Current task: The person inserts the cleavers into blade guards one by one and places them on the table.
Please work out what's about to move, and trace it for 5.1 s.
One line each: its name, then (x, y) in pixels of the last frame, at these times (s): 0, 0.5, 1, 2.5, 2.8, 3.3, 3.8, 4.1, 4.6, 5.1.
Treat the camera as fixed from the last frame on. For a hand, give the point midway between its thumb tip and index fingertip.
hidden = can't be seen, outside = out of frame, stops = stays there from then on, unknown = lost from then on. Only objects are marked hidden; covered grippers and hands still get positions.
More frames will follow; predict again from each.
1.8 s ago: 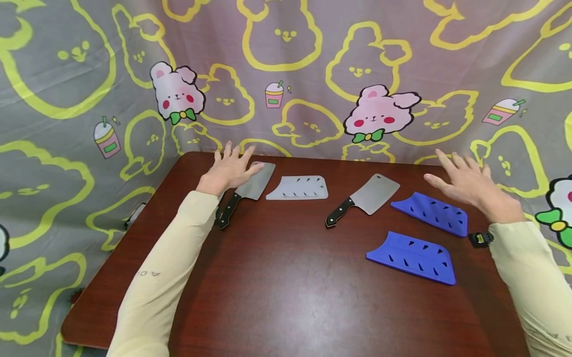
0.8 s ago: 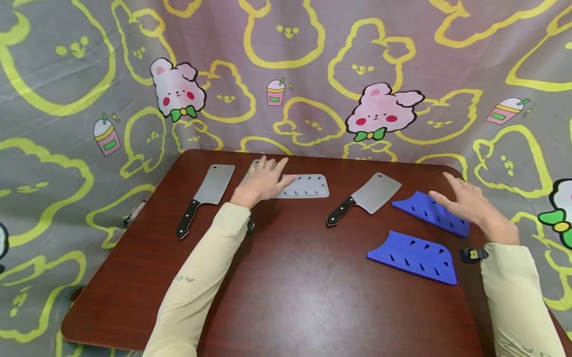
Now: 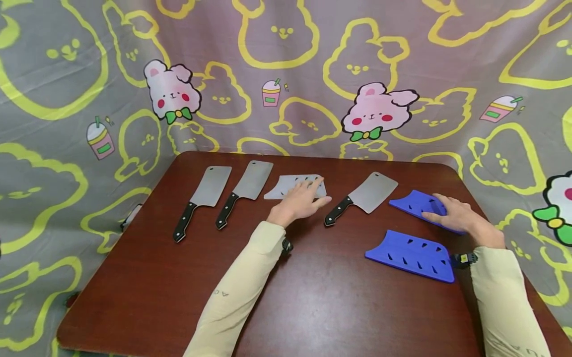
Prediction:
steel cleaver with black handle: (364, 197) (364, 197) (363, 197) (359, 201) (358, 201) (347, 196) (330, 189) (322, 184) (316, 177) (309, 173)
blue blade guard with cutouts: (427, 210) (428, 209) (427, 209) (425, 207) (427, 204) (432, 193) (438, 181) (437, 181) (436, 177) (429, 179)
left hand: (327, 187) (339, 200) (340, 206) (331, 221) (328, 208) (320, 204) (301, 198) (289, 193) (271, 189) (258, 188)
right hand: (430, 205) (433, 207) (437, 211) (438, 203) (440, 198) (449, 178) (463, 157) (466, 154) stops

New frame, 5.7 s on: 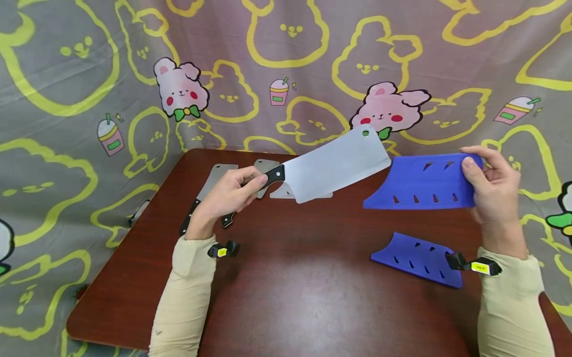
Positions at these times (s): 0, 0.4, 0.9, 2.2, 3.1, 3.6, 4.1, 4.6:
steel cleaver with black handle: (316, 173) (315, 171) (316, 171) (315, 201) (318, 205) (318, 203) (330, 208) (328, 208)
blue blade guard with cutouts: (428, 183) (426, 184) (422, 181) (414, 190) (402, 194) (394, 194) (366, 207) (363, 207)
left hand: (263, 187) (262, 186) (266, 188) (274, 201) (279, 201) (278, 200) (296, 210) (300, 210)
right hand: (465, 155) (463, 155) (460, 155) (454, 157) (439, 159) (429, 162) (397, 174) (391, 176)

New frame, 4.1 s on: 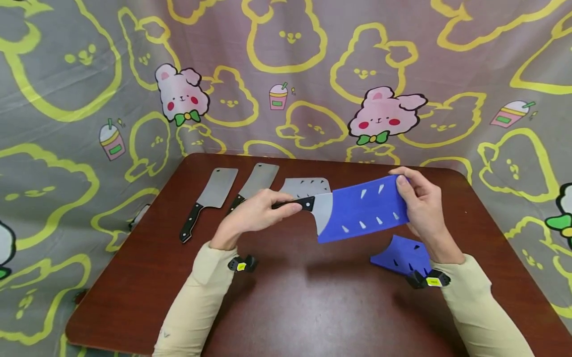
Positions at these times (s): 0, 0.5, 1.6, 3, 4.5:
steel cleaver with black handle: (329, 210) (328, 210) (303, 246) (303, 262) (303, 262)
blue blade guard with cutouts: (365, 209) (362, 209) (334, 250) (328, 266) (328, 266)
left hand: (295, 213) (299, 213) (277, 243) (265, 233) (240, 198)
right hand: (395, 176) (389, 178) (351, 233) (358, 236) (414, 246)

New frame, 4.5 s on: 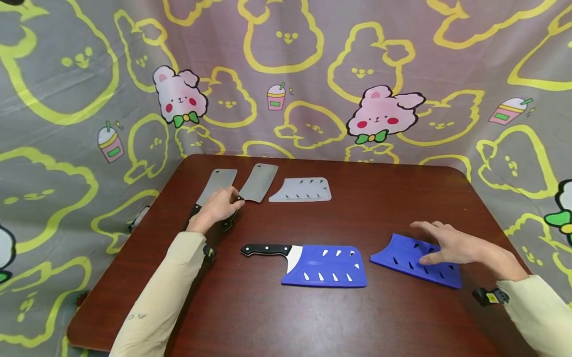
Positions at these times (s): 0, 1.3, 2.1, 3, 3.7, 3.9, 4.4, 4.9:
steel cleaver with black handle: (253, 191) (249, 189) (250, 188) (261, 180) (275, 172) (279, 169) (291, 167) (300, 169)
blue blade guard with cutouts: (417, 261) (418, 246) (412, 223) (415, 202) (417, 190) (415, 185) (411, 175) (408, 173)
left hand: (239, 199) (233, 206) (232, 200) (242, 193) (253, 187) (256, 185) (263, 184) (266, 188)
right hand: (414, 245) (432, 246) (431, 223) (430, 191) (439, 172) (439, 166) (441, 154) (442, 148)

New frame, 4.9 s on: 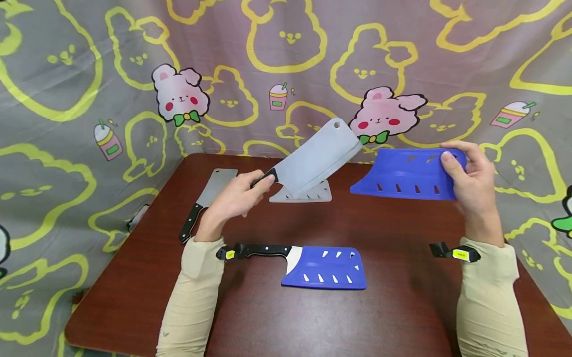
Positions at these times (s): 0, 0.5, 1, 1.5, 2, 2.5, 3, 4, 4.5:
steel cleaver with black handle: (301, 170) (308, 171) (309, 171) (310, 172) (309, 186) (309, 213) (312, 211) (318, 216) (324, 215)
blue blade guard with cutouts: (411, 175) (408, 174) (409, 174) (408, 175) (412, 182) (410, 192) (401, 193) (394, 200) (356, 210)
left hand: (266, 188) (267, 191) (268, 190) (270, 192) (271, 199) (265, 220) (270, 216) (282, 217) (297, 217)
right hand: (444, 150) (441, 149) (442, 149) (442, 149) (447, 150) (440, 157) (427, 158) (413, 166) (375, 177)

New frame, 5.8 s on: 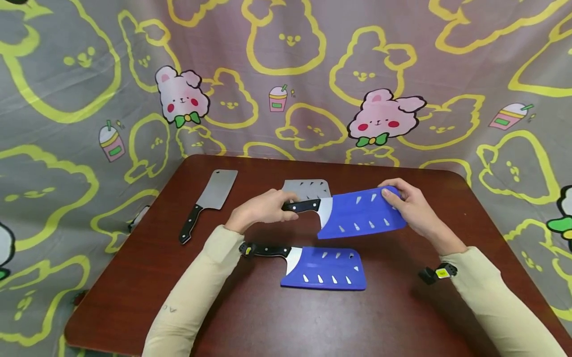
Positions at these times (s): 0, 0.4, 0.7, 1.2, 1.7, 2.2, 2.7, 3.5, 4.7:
steel cleaver with black handle: (336, 213) (344, 211) (350, 215) (363, 223) (372, 230) stops
blue blade guard with cutouts: (364, 212) (371, 212) (376, 215) (389, 224) (398, 230) stops
left hand: (299, 213) (303, 211) (310, 214) (326, 222) (335, 228) (335, 223) (328, 221) (288, 218) (211, 196)
right hand: (381, 190) (385, 191) (390, 195) (397, 205) (406, 210) (401, 206) (373, 203) (345, 200) (319, 191)

